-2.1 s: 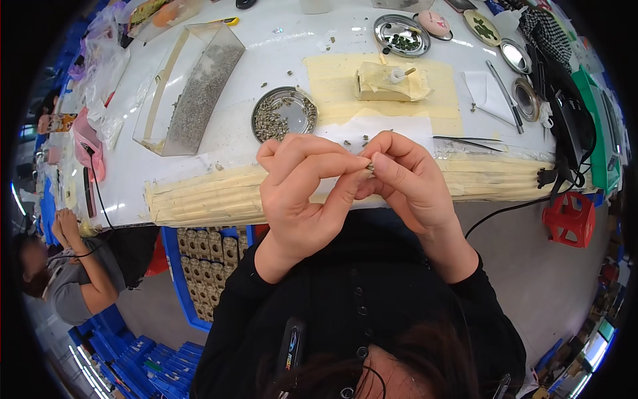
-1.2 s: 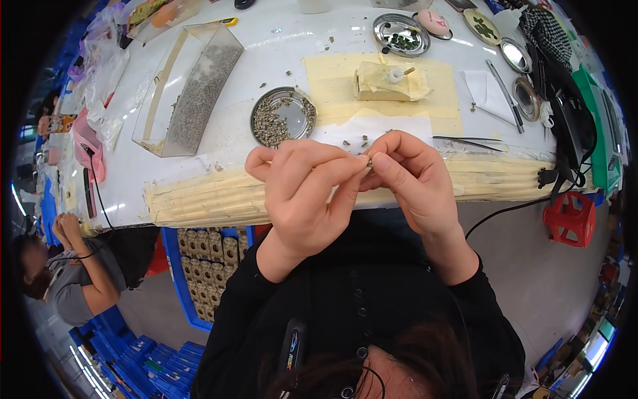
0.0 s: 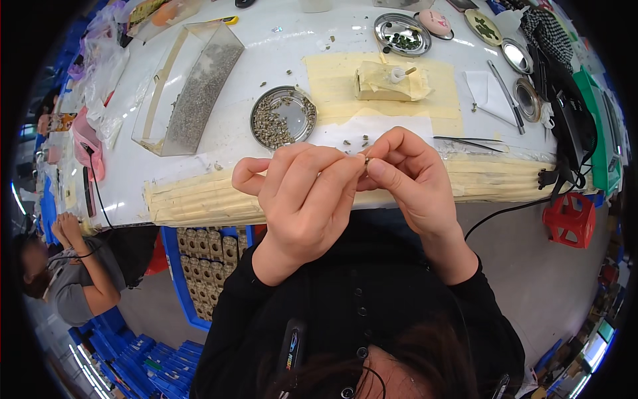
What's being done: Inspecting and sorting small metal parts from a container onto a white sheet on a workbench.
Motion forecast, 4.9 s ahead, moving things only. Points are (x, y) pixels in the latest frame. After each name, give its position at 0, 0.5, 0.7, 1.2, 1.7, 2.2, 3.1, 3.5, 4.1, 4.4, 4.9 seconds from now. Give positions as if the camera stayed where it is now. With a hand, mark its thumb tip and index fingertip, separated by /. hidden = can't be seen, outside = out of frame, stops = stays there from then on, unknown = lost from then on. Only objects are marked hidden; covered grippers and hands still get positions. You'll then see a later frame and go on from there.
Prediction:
small metal part: (366, 160) (374, 157) (375, 158) (378, 158) (377, 157) (375, 157) (373, 154) (372, 153) (372, 157) (354, 151) hidden
left hand: (344, 168)/(355, 161) (360, 168)/(360, 158) (363, 166)/(364, 160) (367, 166)/(365, 158) (367, 165)/(366, 160) (365, 164)/(367, 159) (361, 163)/(364, 160) (362, 163)/(363, 159) (362, 167)/(362, 162) (344, 161)/(345, 158) (308, 148)/(308, 137)
right hand: (375, 162)/(368, 156) (386, 150)/(374, 154) (386, 151)/(376, 153) (394, 152)/(378, 149) (387, 160)/(381, 153) (385, 159)/(373, 154) (384, 161)/(374, 149) (382, 162)/(371, 150) (381, 164)/(373, 152) (397, 153)/(384, 137) (422, 142)/(404, 138)

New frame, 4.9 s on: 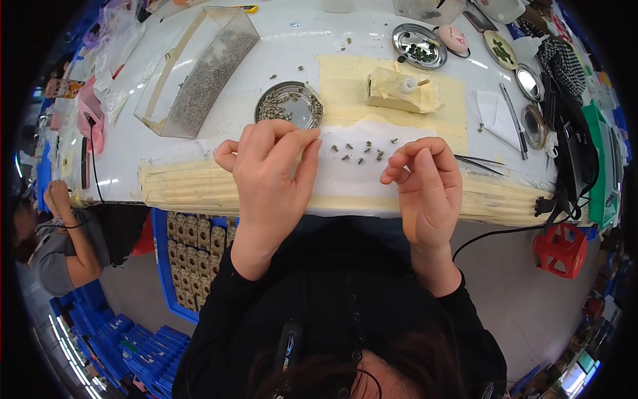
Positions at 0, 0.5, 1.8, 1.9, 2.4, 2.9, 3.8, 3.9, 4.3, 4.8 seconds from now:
round steel dish: (288, 111) (288, 111) (288, 111) (288, 111) (288, 111) (295, 117) (283, 126) (283, 125) (284, 126) (278, 115)
heap of small metal parts: (275, 111) (275, 111) (275, 111) (275, 111) (275, 111) (286, 124) (275, 133) (275, 133) (276, 134) (278, 122)
small metal part: (300, 68) (300, 68) (300, 68) (300, 68) (300, 68) (300, 68) (300, 68) (300, 63) (301, 41) hidden
left hand: (310, 147)/(311, 136) (307, 126)/(306, 123) (316, 123)/(317, 118) (318, 126)/(320, 122) (304, 127)/(293, 96) (288, 146)/(270, 93) (305, 74)/(295, 65) (309, 69)/(300, 62) (303, 45)/(301, 35) (289, 150)/(257, 88)
right hand: (426, 155)/(409, 149) (451, 150)/(435, 148) (440, 154)/(425, 152) (440, 155)/(424, 153) (407, 163)/(399, 156) (341, 125)/(338, 120) (314, 135)/(320, 123) (314, 135)/(320, 122) (325, 123)/(327, 114) (302, 75)/(313, 77)

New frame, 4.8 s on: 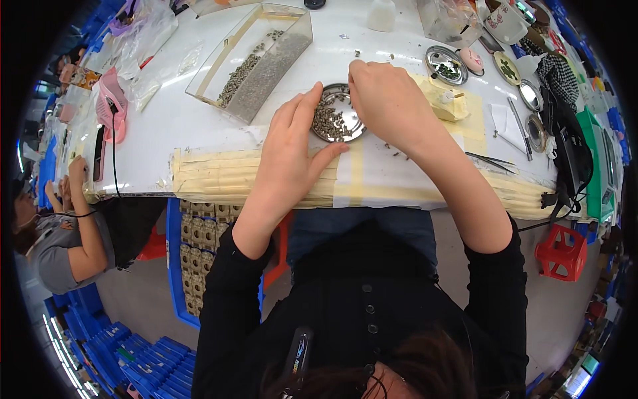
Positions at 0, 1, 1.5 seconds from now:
round steel dish: (338, 113) (322, 103) (321, 103)
heap of small metal parts: (330, 122) (317, 121) (319, 121)
left hand: (341, 147)/(320, 87) (347, 139)/(279, 81) (345, 143)/(275, 81)
right hand: (355, 82)/(363, 85) (341, 115)/(339, 99) (355, 113)/(348, 101)

